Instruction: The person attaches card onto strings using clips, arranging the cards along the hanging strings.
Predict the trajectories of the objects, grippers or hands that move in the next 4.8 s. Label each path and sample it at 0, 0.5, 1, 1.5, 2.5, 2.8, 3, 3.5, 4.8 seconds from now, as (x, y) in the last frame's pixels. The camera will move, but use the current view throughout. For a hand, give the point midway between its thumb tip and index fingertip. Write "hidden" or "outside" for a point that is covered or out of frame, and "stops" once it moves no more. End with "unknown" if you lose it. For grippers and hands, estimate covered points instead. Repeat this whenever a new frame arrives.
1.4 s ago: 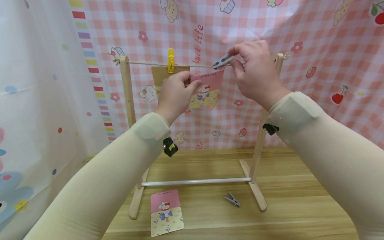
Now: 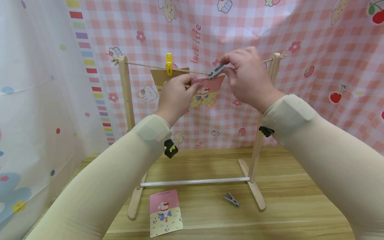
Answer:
pink and yellow cartoon card: (206, 92) (207, 92) (206, 92) (206, 93) (206, 93) (206, 93) (206, 93) (206, 92) (214, 90)
gray clothespin: (217, 71) (216, 73) (215, 74) (214, 75) (214, 75) (214, 75) (214, 74) (214, 71) (214, 61)
left hand: (200, 85) (200, 86) (201, 87) (201, 87) (202, 87) (202, 88) (201, 87) (201, 84) (190, 89)
right hand: (219, 71) (217, 73) (216, 73) (215, 73) (215, 74) (215, 73) (214, 73) (214, 68) (220, 80)

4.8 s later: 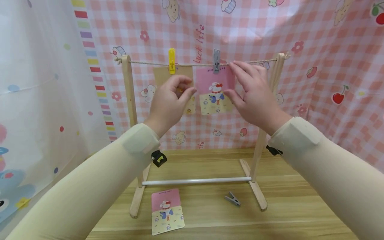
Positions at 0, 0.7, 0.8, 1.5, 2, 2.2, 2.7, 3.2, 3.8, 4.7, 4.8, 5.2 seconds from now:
left hand: (193, 88) (179, 136) (178, 140) (169, 186) (162, 207) (162, 210) (163, 208) (164, 206) (164, 204) (165, 203) (165, 203) (166, 199)
right hand: (223, 80) (227, 131) (227, 136) (224, 179) (226, 198) (225, 200) (224, 199) stops

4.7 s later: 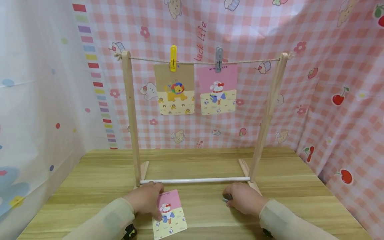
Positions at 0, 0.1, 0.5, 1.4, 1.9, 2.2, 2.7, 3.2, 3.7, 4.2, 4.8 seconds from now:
pink and yellow cartoon card: (169, 214) (169, 214) (170, 213) (173, 211) (177, 207) (180, 203) (182, 197) (185, 185) (188, 177) (191, 173) (196, 166)
gray clothespin: (227, 198) (227, 198) (227, 199) (227, 192) (225, 189) (222, 184) (220, 181) (221, 178) (223, 173) (224, 170) (227, 168)
left hand: (163, 202) (163, 202) (164, 199) (170, 190) (173, 185) (175, 181) (177, 177) (179, 172) (181, 168) (183, 165) (185, 160)
right hand: (222, 198) (222, 198) (222, 197) (221, 190) (222, 186) (222, 183) (221, 179) (222, 176) (224, 172) (224, 170) (226, 168)

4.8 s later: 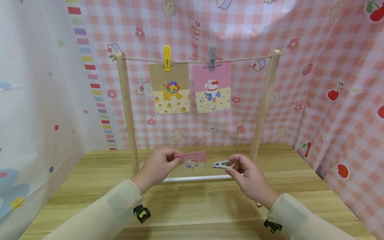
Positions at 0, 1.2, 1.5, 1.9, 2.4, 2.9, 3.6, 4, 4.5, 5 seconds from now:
pink and yellow cartoon card: (193, 163) (208, 138) (214, 127) (223, 116) (233, 104) (243, 94) (241, 85) stops
gray clothespin: (223, 165) (235, 139) (239, 131) (246, 117) (258, 98) (265, 75) (260, 54) (258, 58) (257, 61) (256, 62)
left hand: (182, 158) (196, 135) (203, 124) (212, 113) (223, 101) (231, 89) (231, 81) stops
right hand: (223, 165) (237, 141) (242, 133) (249, 119) (260, 100) (266, 78) (260, 55) (257, 58) (257, 60) (256, 62)

